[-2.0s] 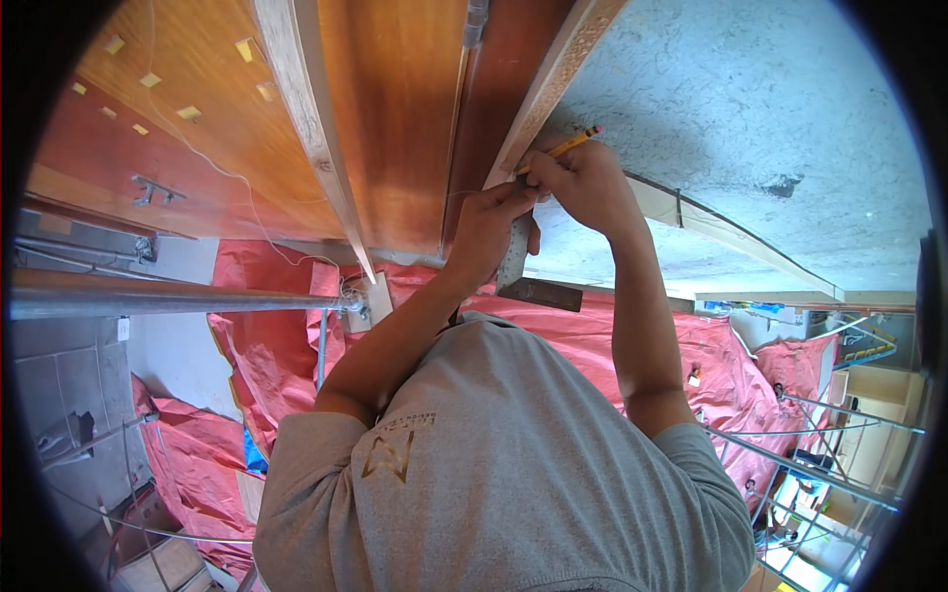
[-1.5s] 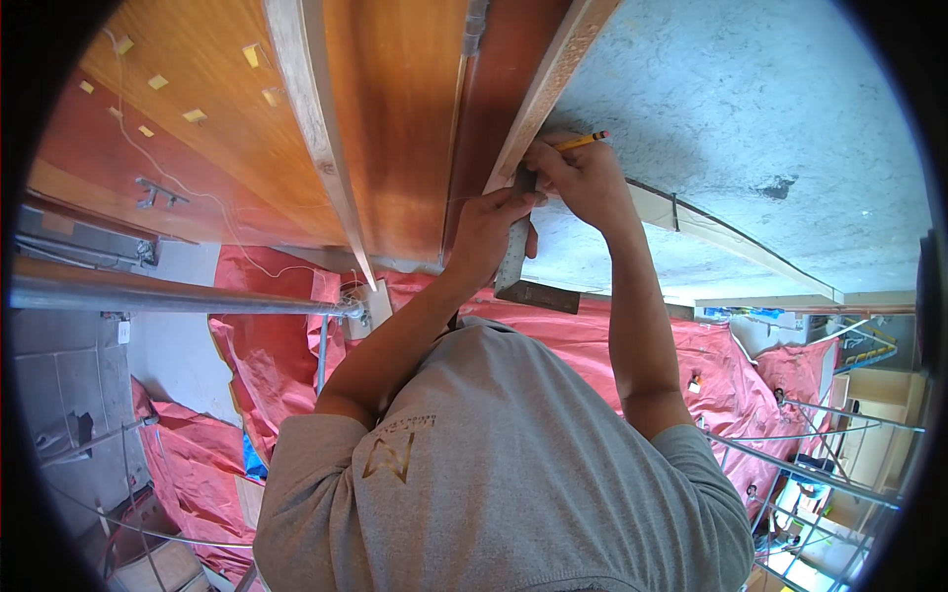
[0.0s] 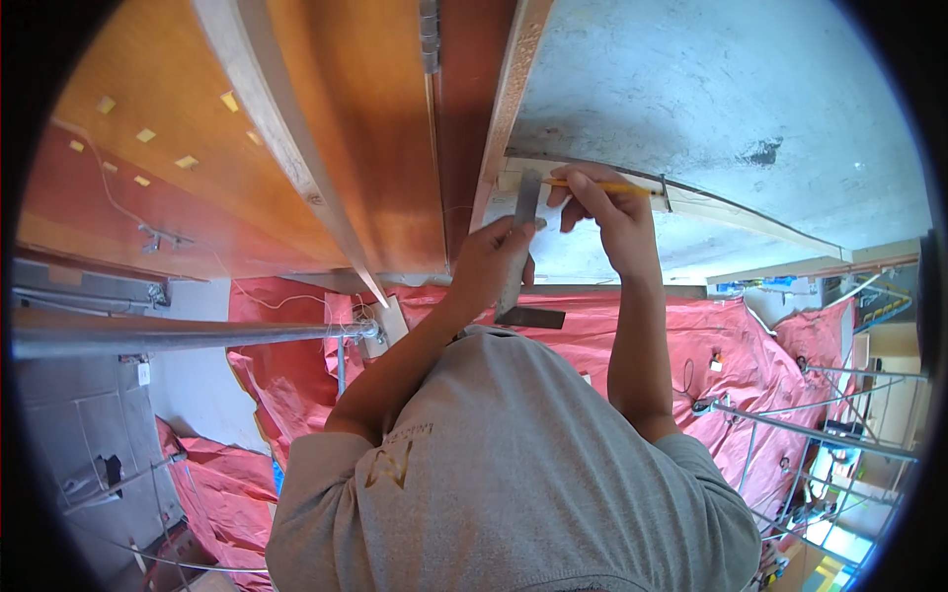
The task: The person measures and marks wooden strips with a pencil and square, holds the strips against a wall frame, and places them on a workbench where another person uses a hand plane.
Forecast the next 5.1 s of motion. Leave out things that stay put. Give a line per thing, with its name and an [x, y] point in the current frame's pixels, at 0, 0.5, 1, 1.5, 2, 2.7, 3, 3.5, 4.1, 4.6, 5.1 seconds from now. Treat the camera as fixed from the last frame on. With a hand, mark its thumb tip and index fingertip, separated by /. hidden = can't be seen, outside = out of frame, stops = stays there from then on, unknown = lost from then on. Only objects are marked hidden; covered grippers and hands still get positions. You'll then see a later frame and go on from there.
yellow pencil: [604, 186] [583, 342] [536, 409] [545, 477] hidden hidden hidden hidden outside outside hidden
metal try square: [512, 277] [524, 308] [533, 362] [545, 437] [527, 478] [448, 566] outside outside outside outside hidden
left hand: [529, 225]/[542, 232] [542, 283]/[545, 288] [548, 352]/[551, 349] [548, 414]/[548, 414] [548, 438]/[546, 431] [471, 368]/[468, 361] [489, 405]/[487, 397] [499, 488]/[499, 480] [476, 489]/[477, 481] [486, 507]/[484, 501] [500, 460]/[497, 457]
right hand: [574, 178]/[556, 179] [557, 329]/[557, 313] [504, 407]/[529, 386] [519, 463]/[526, 449] [498, 481]/[498, 484] [449, 542]/[436, 540] outside outside outside outside [487, 534]/[486, 532]

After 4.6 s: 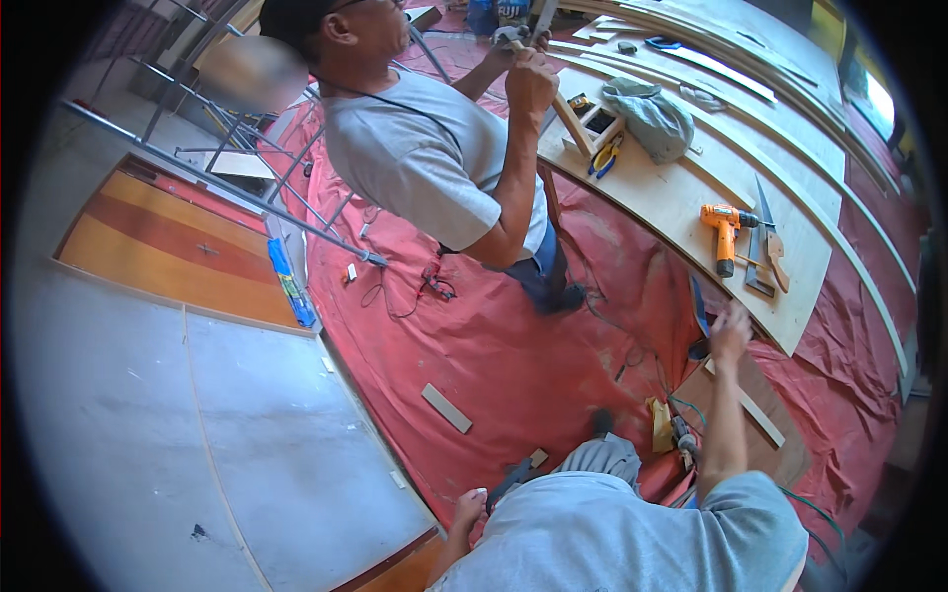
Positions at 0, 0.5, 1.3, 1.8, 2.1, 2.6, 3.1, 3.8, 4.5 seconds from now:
long pale wooden strip: [207, 437] [207, 437] [207, 437] [207, 437] [231, 461] [247, 468] [271, 457] [226, 437] [249, 407]
left hand: [486, 494]/[490, 492] [463, 487]/[468, 485] [296, 583]/[296, 577] outside outside outside outside outside [319, 557]/[328, 550]
right hand: [723, 315]/[731, 301] [543, 443]/[549, 436] [494, 410]/[497, 407] [456, 357]/[456, 355] [414, 387]/[415, 385] [334, 417]/[341, 414] [308, 428]/[316, 426] [203, 383]/[208, 393] [219, 378]/[225, 385]

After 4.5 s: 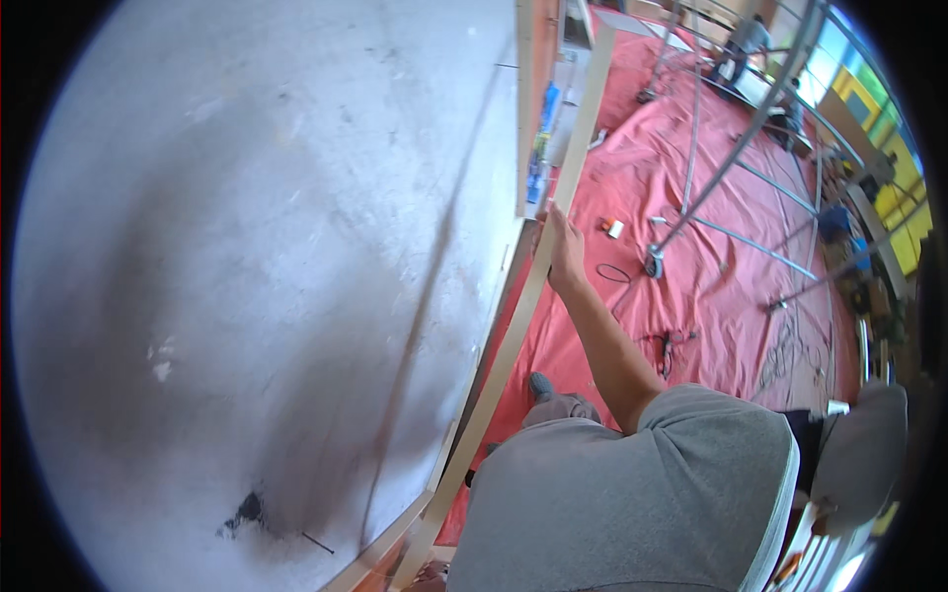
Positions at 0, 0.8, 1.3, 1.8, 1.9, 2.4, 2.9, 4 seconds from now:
long pale wooden strip: [530, 296] [703, 234] [772, 281] [778, 274] [777, 267] [768, 283] [810, 271] [848, 345]
left hand: [357, 512]/[371, 504] [483, 381]/[476, 383] [674, 317]/[670, 308] [717, 330]/[730, 324] [723, 321]/[736, 315] [740, 313]/[746, 306] [798, 311]/[801, 304] [856, 356]/[852, 356]
right hand: [556, 210]/[538, 222] [765, 250]/[761, 240] [837, 295]/[834, 296] [834, 244]/[837, 254] [832, 226]/[838, 236] [811, 289]/[819, 301] [753, 344]/[753, 354] [745, 390]/[744, 412]

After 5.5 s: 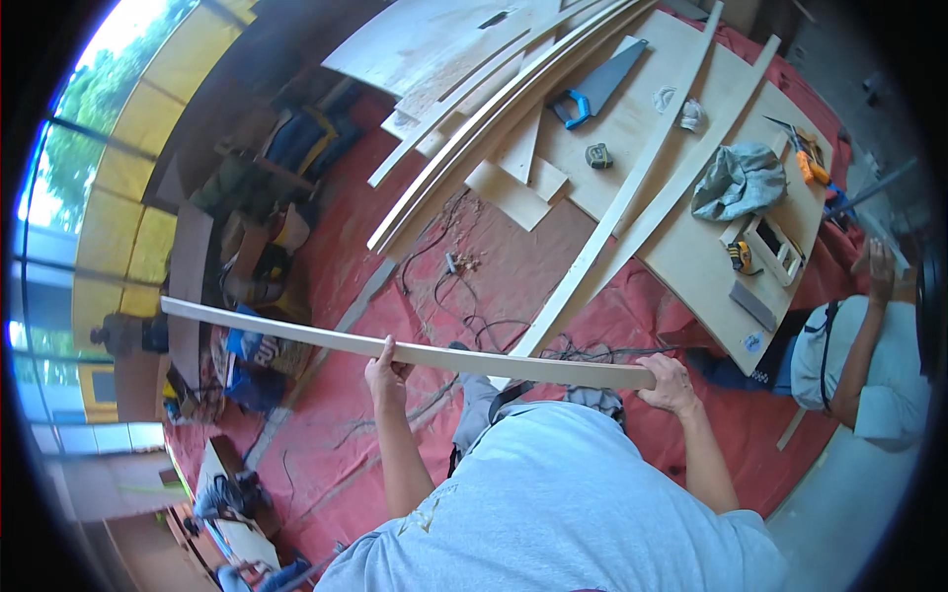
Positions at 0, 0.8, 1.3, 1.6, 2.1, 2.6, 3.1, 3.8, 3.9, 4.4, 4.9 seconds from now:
long pale wooden strip: [415, 354] [368, 269] [352, 261] [358, 254] [324, 232] [297, 208] [317, 120] [353, 72] [351, 72] [371, 67] [374, 70]
left hand: [389, 338]/[390, 344] [313, 270]/[319, 273] [307, 270]/[314, 275] [314, 260]/[319, 264] [285, 251]/[293, 253] [285, 208]/[291, 209] [315, 141]/[322, 136] [349, 120]/[365, 105] [357, 123]/[372, 112] [390, 92]/[399, 84] [409, 67]/[417, 49]
right hand: [638, 392]/[641, 362] [396, 256]/[394, 236] [397, 233]/[390, 219] [430, 234]/[419, 217] [419, 212]/[420, 180] [356, 235]/[372, 208] [340, 189]/[352, 175] [354, 126]/[365, 124] [354, 126]/[363, 123] [343, 228]/[347, 234] [394, 270]/[392, 273]

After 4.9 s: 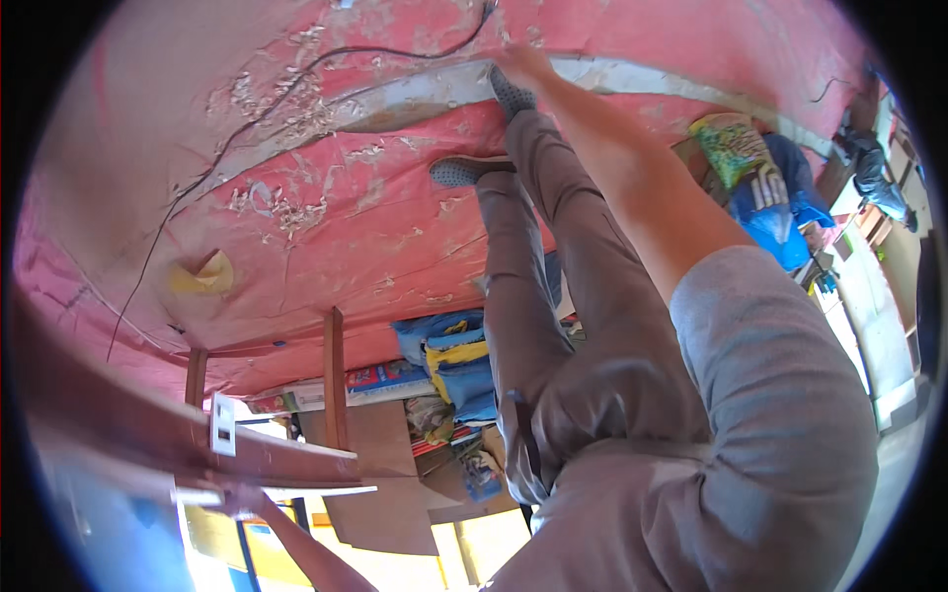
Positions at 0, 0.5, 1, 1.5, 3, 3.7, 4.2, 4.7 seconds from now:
long pale wooden strip: [274, 493] [272, 505] [272, 517] [279, 507] [274, 503] [239, 515] [258, 519] [270, 494]
black power cord with plug: [274, 107] [274, 107] [247, 125] [278, 143] [266, 152] hidden hidden hidden
white extension cord socket: hidden hidden hidden [486, 50] [489, 35] [468, 79] [468, 79] hidden
left hand: [204, 474]/[189, 493] [204, 485]/[198, 500] [215, 507]/[214, 513] [214, 502]/[215, 510] [210, 466]/[200, 479] [212, 459]/[192, 483] [219, 466]/[193, 480] [237, 460]/[217, 475]
right hand: [494, 55]/[503, 58] outside outside [493, 29]/[500, 24] [491, 54]/[496, 54] [511, 207]/[527, 194] [270, 506]/[250, 502] [219, 469]/[204, 469]

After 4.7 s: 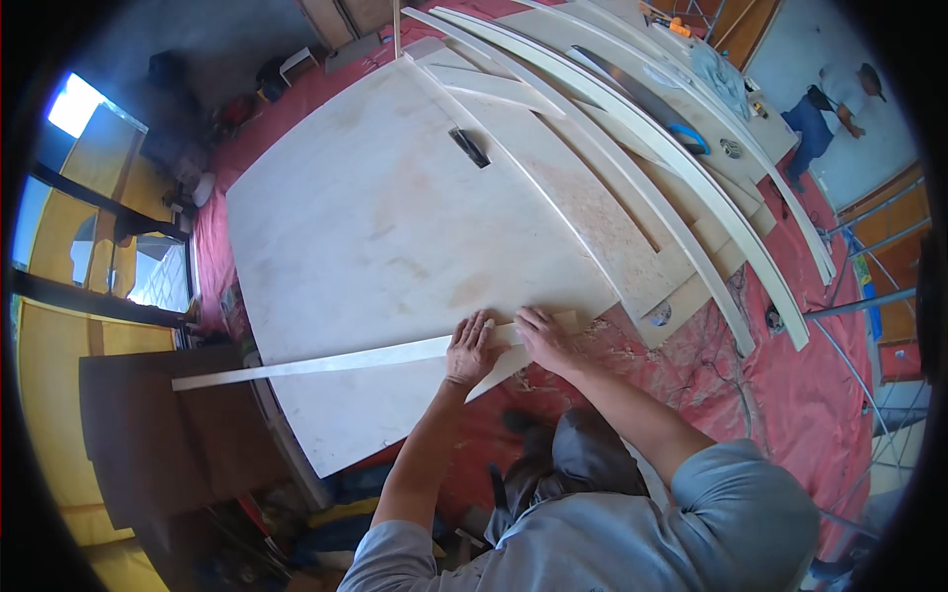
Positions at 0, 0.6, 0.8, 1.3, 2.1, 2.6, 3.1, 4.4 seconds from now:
long pale wooden strip: [393, 354] [379, 286] [380, 270] [385, 233] [386, 229] stops
left hand: [506, 347]/[492, 321] [448, 261]/[427, 242] [443, 244]/[421, 228] [440, 217]/[422, 202] stops
right hand: [521, 333]/[519, 317] [444, 244]/[447, 241] [437, 227]/[440, 225] [433, 201]/[437, 200] [434, 194]/[438, 194] stops

